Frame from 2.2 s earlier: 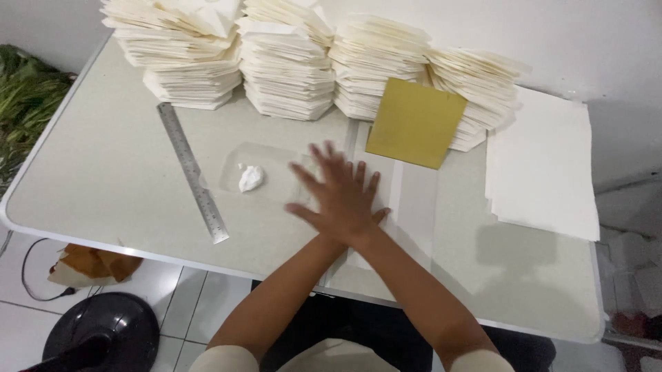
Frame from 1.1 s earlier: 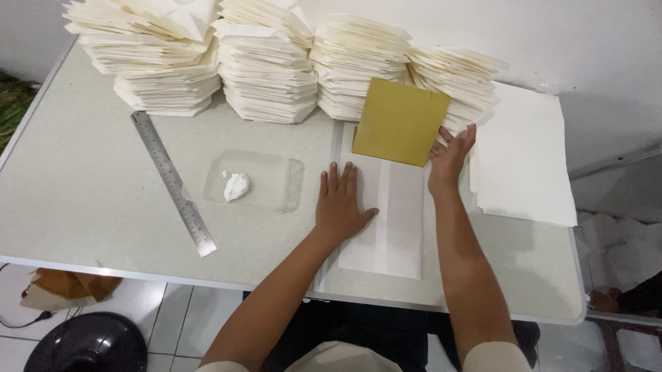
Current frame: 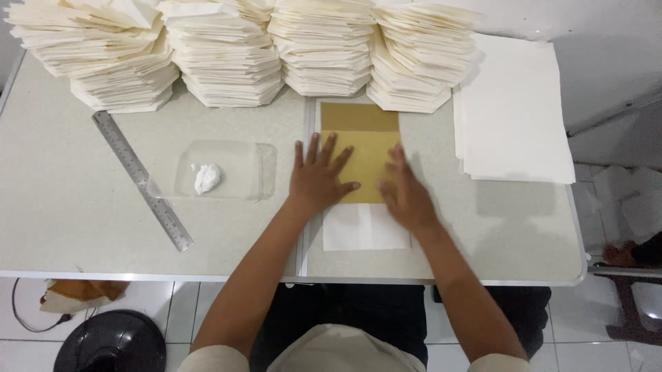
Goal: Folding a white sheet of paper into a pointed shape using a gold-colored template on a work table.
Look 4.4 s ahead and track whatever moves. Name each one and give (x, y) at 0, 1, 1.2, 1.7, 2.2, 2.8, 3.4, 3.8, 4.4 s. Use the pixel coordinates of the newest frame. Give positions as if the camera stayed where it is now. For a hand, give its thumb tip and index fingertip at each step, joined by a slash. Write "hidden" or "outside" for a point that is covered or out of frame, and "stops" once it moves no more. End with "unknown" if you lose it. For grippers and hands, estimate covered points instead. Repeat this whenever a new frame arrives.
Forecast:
white folded paper sheet: (364, 225) (364, 223) (364, 221) (367, 218) (366, 218) (365, 215) (377, 205) (378, 206) (362, 207)
left hand: (361, 184)/(350, 149) (356, 181)/(346, 143) (356, 180)/(346, 144) (354, 180)/(347, 146) (355, 181)/(347, 146) (353, 179)/(346, 147) (365, 192)/(365, 189) (361, 187)/(365, 190) (364, 185)/(374, 185)
right hand: (380, 185)/(399, 147) (362, 277)/(378, 253) (355, 286)/(363, 259) (354, 301)/(351, 250) (359, 302)/(352, 259) (341, 287)/(348, 239) (323, 267)/(348, 213) (320, 264)/(346, 211) (323, 253)/(382, 201)

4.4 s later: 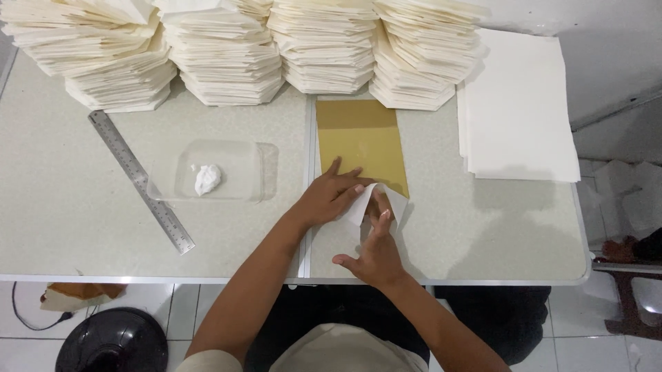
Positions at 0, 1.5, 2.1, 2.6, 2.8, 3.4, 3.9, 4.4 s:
white folded paper sheet: (364, 209) (388, 200) (372, 223) (370, 217) stops
left hand: (366, 186)/(377, 186) (374, 180)/(371, 178) (371, 180)/(368, 181) (367, 175)/(364, 175) (364, 174)/(362, 178) (364, 177)/(363, 182) (362, 178)/(357, 185) (370, 184)/(365, 181)
right hand: (325, 256)/(385, 202) (335, 242)/(399, 194) (406, 172)/(428, 146) (393, 158)/(407, 136) (392, 159)/(401, 136) (391, 182)/(396, 152) (357, 175)/(340, 159) (392, 159)/(389, 135)

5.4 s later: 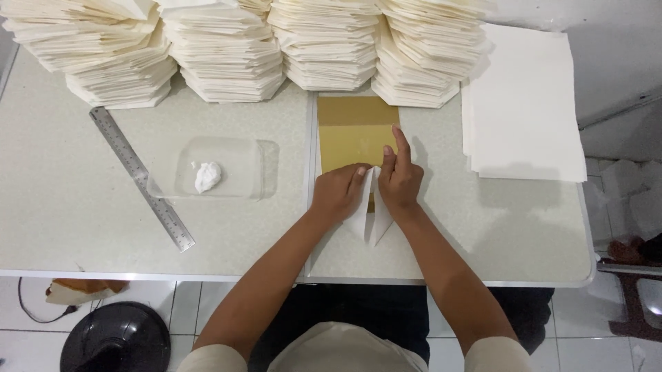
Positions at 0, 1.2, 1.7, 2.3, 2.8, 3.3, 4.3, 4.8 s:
left hand: (361, 166)/(370, 168) (365, 164)/(360, 173) (353, 163)/(349, 170) (350, 165)/(343, 172) (349, 164)/(341, 143) (357, 175)/(340, 142) (359, 164)/(363, 157) (361, 160)/(363, 158)
right hand: (390, 150)/(395, 129) (385, 145)/(394, 121) (378, 141)/(388, 122) (383, 145)/(390, 130) (382, 154)/(391, 133) (372, 169)/(394, 138) (377, 173)/(395, 138) (377, 175)/(396, 139)

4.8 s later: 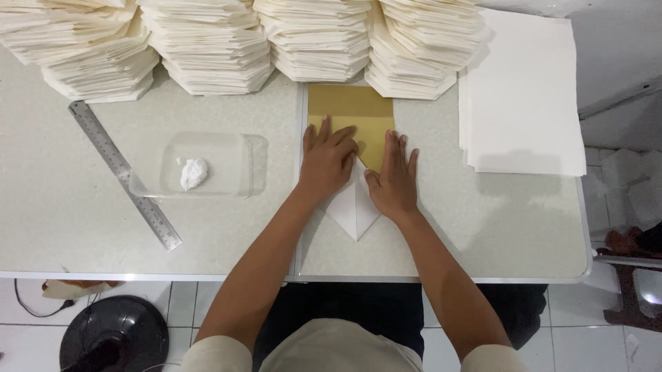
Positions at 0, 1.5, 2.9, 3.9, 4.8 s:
left hand: (352, 155)/(354, 153) (370, 166)/(367, 164) (349, 141)/(352, 140) (352, 163)/(350, 156) (350, 170)/(363, 147)
right hand: (369, 171)/(388, 133) (378, 173)/(389, 136) (375, 168)/(385, 137) (360, 152)/(379, 123) (365, 171)/(378, 139)

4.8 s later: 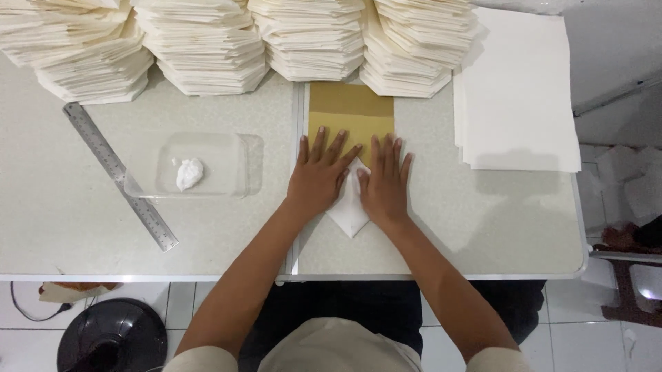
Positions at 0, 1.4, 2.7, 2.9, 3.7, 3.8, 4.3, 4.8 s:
left hand: (346, 169)/(359, 146) (350, 176)/(361, 152) (349, 175)/(359, 150) (349, 174)/(358, 151) (346, 167)/(349, 150) (344, 165)/(346, 154) (341, 163)/(342, 159) (343, 163)/(346, 164)
right hand: (362, 170)/(373, 138) (347, 210)/(355, 168) (348, 264)/(347, 229) (354, 262)/(352, 230) (353, 232)/(357, 198) (354, 232)/(356, 199) (354, 242)/(370, 203) (357, 230)/(375, 197)

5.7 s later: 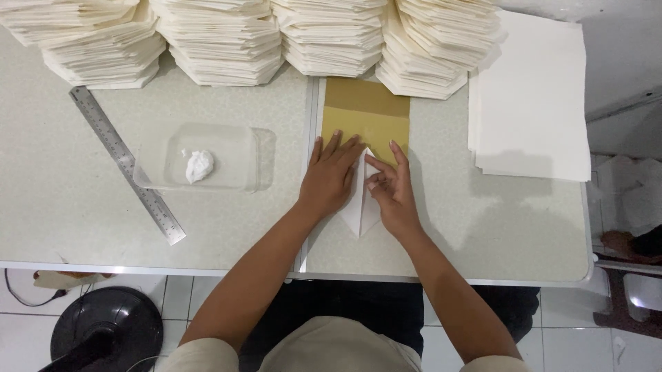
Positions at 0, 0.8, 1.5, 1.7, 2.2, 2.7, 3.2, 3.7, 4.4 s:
left hand: (352, 165)/(363, 147) (358, 172)/(364, 154) (363, 175)/(363, 147) (362, 175)/(367, 146) (362, 172)/(367, 145) (363, 172)/(367, 144) (361, 171)/(366, 143) (359, 176)/(347, 131) (363, 174)/(349, 160)
right hand: (372, 185)/(394, 143) (377, 187)/(385, 157) (349, 211)/(369, 158) (357, 226)/(381, 173) (348, 224)/(387, 177) (176, 216)/(185, 159) (182, 212)/(195, 164) (350, 173)/(363, 136) (361, 183)/(365, 152)

